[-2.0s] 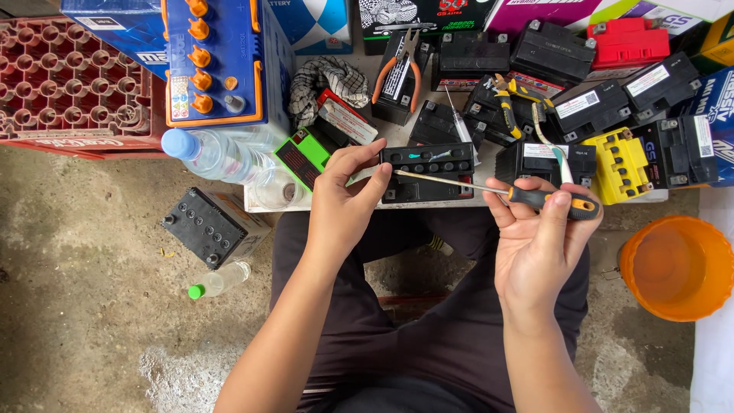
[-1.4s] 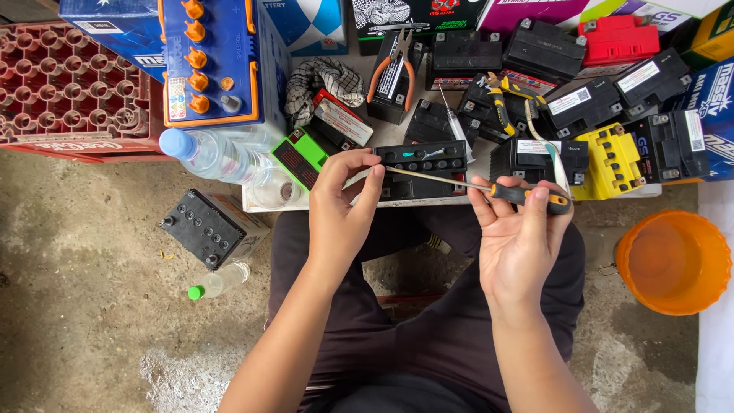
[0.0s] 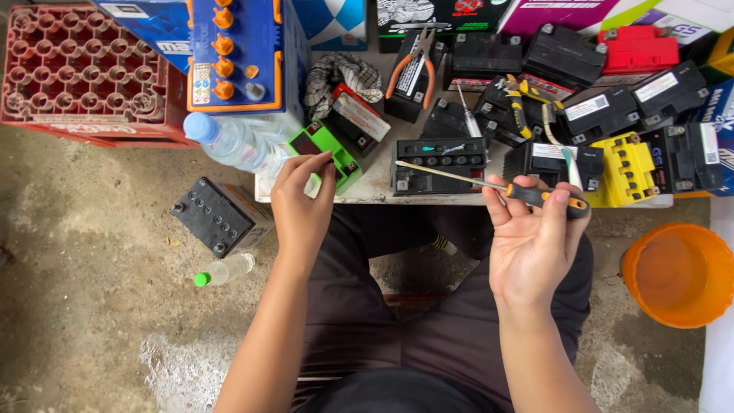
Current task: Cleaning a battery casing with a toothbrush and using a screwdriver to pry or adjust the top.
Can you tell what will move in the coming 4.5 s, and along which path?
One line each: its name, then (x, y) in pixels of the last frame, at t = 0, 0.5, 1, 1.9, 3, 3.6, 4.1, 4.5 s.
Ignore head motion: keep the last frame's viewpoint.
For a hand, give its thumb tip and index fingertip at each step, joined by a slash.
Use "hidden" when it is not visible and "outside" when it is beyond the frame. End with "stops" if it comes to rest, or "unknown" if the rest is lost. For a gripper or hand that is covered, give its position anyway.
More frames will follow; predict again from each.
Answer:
flathead screwdriver with black and orange handle: (502, 188) (507, 193) (541, 204) (534, 179) (519, 182) (514, 186) (511, 190) (500, 193)
small black rubber cell cap: (417, 161) (417, 161) (417, 161) (417, 161) (417, 161) (416, 164) (416, 162) (396, 174)
left hand: (331, 166)/(330, 152) (326, 173)/(316, 145) (383, 181)/(366, 152) (415, 192)/(416, 165) (415, 186)/(419, 159) (419, 187)/(415, 158) (416, 179)/(417, 155) (397, 180)/(394, 171)
right hand: (569, 194)/(565, 186) (568, 203)/(573, 194) (603, 222)/(622, 210) (578, 180)/(613, 166) (586, 181)/(580, 180) (583, 188)/(578, 185) (574, 195)/(562, 191) (570, 197)/(559, 186)

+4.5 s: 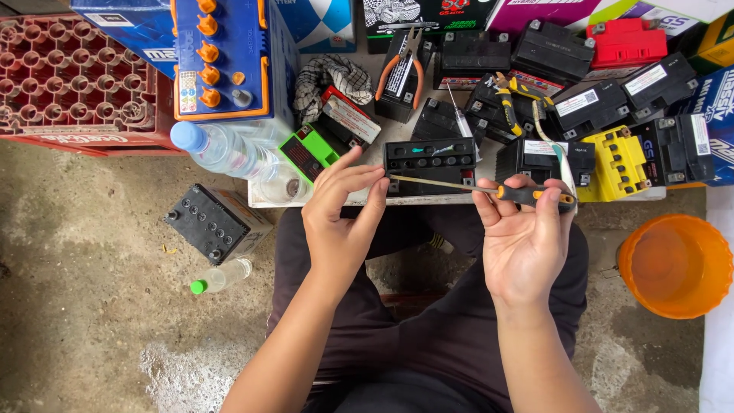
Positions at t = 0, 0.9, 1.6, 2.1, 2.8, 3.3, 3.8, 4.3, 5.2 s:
flathead screwdriver with black and orange handle: (492, 190) (490, 194) (500, 194) (550, 192) (545, 173) (551, 175) (540, 184) (525, 185) (501, 195)
small black rubber cell cap: (387, 174) (309, 170) (305, 169) hidden hidden hidden hidden hidden hidden
small black rubber cell cap: (422, 163) (422, 163) (422, 163) (422, 163) (422, 163) (422, 163) (422, 163) (426, 162) (384, 171)
left hand: (387, 181)/(384, 172) (317, 178)/(297, 153) (320, 179)/(297, 156) (405, 192)/(383, 150) (429, 194)/(421, 163) (431, 194)/(424, 162) (432, 197)/(422, 164) (429, 191)/(423, 159) (386, 181)/(383, 171)
right hand: (561, 192)/(550, 182) (554, 201)/(556, 185) (563, 201)/(565, 188) (617, 205)/(636, 190) (590, 172)/(630, 155) (619, 174)/(630, 162) (604, 187)/(605, 180) (595, 188)/(588, 189) (578, 200)/(570, 191)

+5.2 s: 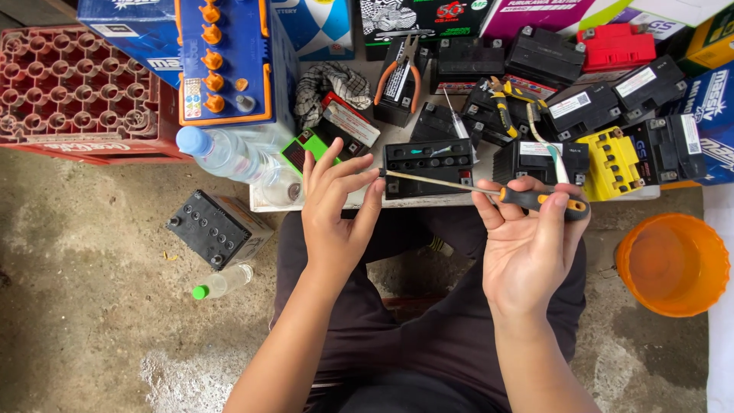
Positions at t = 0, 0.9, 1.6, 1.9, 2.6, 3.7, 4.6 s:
flathead screwdriver with black and orange handle: (495, 193) (473, 202) (492, 199) (514, 197) (549, 197) (559, 173) (555, 186)
small black rubber cell cap: (382, 172) (298, 170) (306, 170) hidden hidden hidden hidden
left hand: (385, 182)/(381, 171) (303, 179)/(287, 153) (309, 180)/(286, 142) (301, 186)/(286, 145) (431, 189)/(420, 145) (418, 180)/(434, 162) (417, 180)/(432, 164)
right hand: (569, 196)/(561, 188) (528, 208)/(538, 195) (549, 206)/(558, 194) (576, 208)/(587, 193) (606, 209)/(630, 197) (627, 170)/(635, 160) (623, 188)/(629, 178)

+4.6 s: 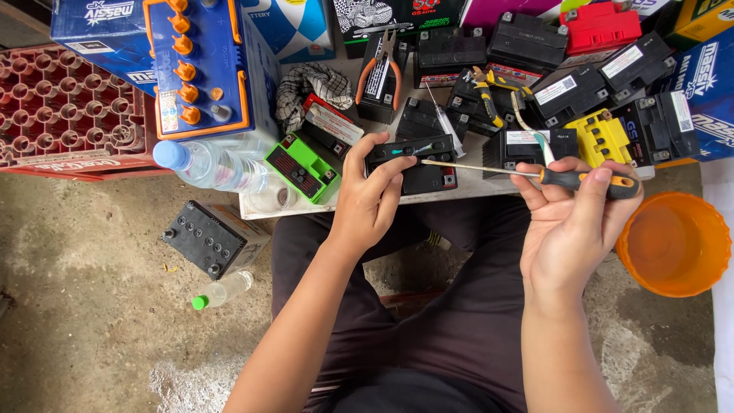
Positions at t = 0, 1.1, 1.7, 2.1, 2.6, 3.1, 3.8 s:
flathead screwdriver with black and orange handle: (536, 176) (516, 180) (493, 187) (479, 192) (482, 192) (482, 191) (490, 191)
small black rubber cell cap: (419, 161) (414, 159) (384, 182) (325, 180) (303, 177) (302, 176) hidden
left hand: (398, 177)/(411, 160) (404, 174)/(413, 153) (387, 185)/(380, 184) (328, 184)/(314, 173) (306, 182)/(295, 155) (309, 184)/(295, 161) (296, 192)/(286, 169)
right hand: (603, 174)/(610, 163) (584, 174)/(574, 179) (565, 181)/(557, 173) (547, 190)/(545, 180) (549, 190)/(547, 180) (543, 190)/(545, 176) (552, 190)/(554, 177)

